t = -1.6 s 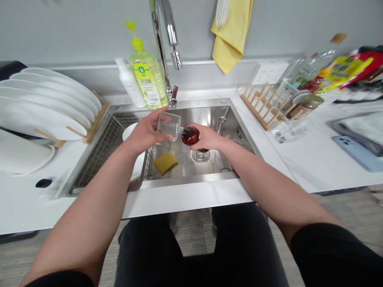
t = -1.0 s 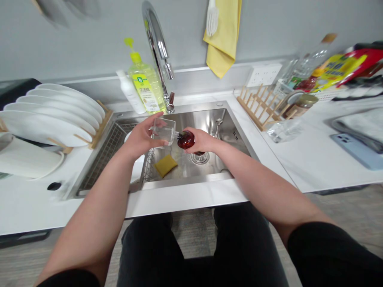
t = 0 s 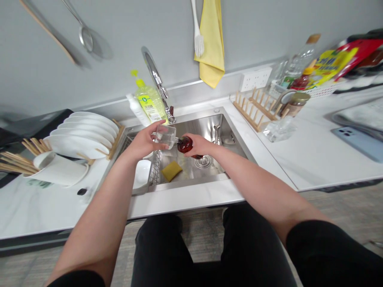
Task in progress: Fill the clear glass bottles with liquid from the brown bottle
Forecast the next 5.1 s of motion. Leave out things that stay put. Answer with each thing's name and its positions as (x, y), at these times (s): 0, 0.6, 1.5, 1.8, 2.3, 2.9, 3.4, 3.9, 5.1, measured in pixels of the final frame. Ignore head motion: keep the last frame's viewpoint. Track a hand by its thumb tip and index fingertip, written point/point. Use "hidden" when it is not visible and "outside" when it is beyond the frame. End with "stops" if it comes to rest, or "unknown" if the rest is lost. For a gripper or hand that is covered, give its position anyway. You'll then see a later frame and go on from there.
clear square glass bottle: (166, 136) (167, 132) (169, 125) (172, 122) (175, 117) (179, 115) stops
brown bottle: (187, 146) (187, 143) (188, 142) (189, 140) (190, 138) stops
left hand: (170, 147)/(166, 122) (171, 143)/(167, 117) (172, 139)/(174, 111) (173, 136)/(176, 108) (175, 132)/(181, 103) (176, 126)/(185, 102) (177, 129)/(187, 101) (181, 120)/(185, 103) (179, 124)/(185, 103)
right hand: (185, 156)/(181, 143) (183, 155)/(180, 140) (183, 151)/(181, 135) (183, 149)/(181, 133) (183, 147)/(182, 130) stops

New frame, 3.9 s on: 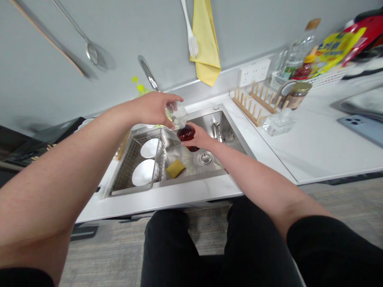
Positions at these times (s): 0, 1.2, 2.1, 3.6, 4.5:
clear square glass bottle: (177, 115) (177, 115) (145, 170) (145, 177) (173, 206)
brown bottle: (188, 136) (188, 136) (189, 140) (307, 136) (320, 151)
left hand: (177, 119)/(180, 104) (176, 124)/(181, 103) (151, 174)/(136, 165) (152, 182)/(140, 171) (159, 232)/(148, 196)
right hand: (182, 144)/(182, 128) (182, 145)/(181, 128) (183, 146)/(185, 129) (289, 138)/(326, 116) (165, 234)/(171, 186)

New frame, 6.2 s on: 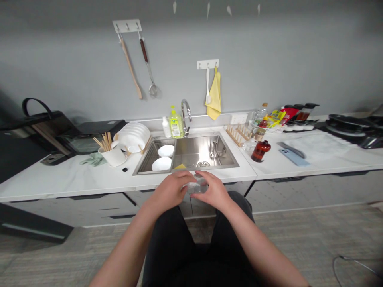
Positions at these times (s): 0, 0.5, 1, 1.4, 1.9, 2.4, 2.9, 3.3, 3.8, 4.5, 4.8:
clear square glass bottle: (198, 184) (197, 184) (196, 188) (196, 188) (195, 194) (177, 187) (105, 172) (114, 168) stops
brown bottle: (260, 151) (260, 151) (260, 151) (260, 151) (260, 151) (260, 151) (260, 151) (260, 151) (263, 149) (267, 145) (267, 145)
small translucent white bottle cap: (181, 178) (186, 178) (187, 184) (188, 189) (190, 195) (173, 185) hidden hidden hidden hidden hidden
left hand: (190, 187)/(199, 180) (191, 184)/(191, 175) (189, 191)/(196, 181) (186, 192)/(194, 182) (191, 196)/(193, 192) (176, 195)/(173, 179) (114, 173)/(102, 175) (139, 172)/(132, 167) (169, 167)/(166, 160) (170, 167)/(168, 162) (170, 168)/(168, 164)
right hand: (192, 194)/(192, 172) (192, 195)/(191, 173) (192, 197)/(190, 175) (191, 200)/(192, 176) (190, 211)/(189, 184) (175, 202)/(177, 175) (215, 171)/(218, 166) (252, 160)/(264, 159) (255, 155)/(267, 152) (242, 151)/(250, 144) (241, 153)/(247, 144)

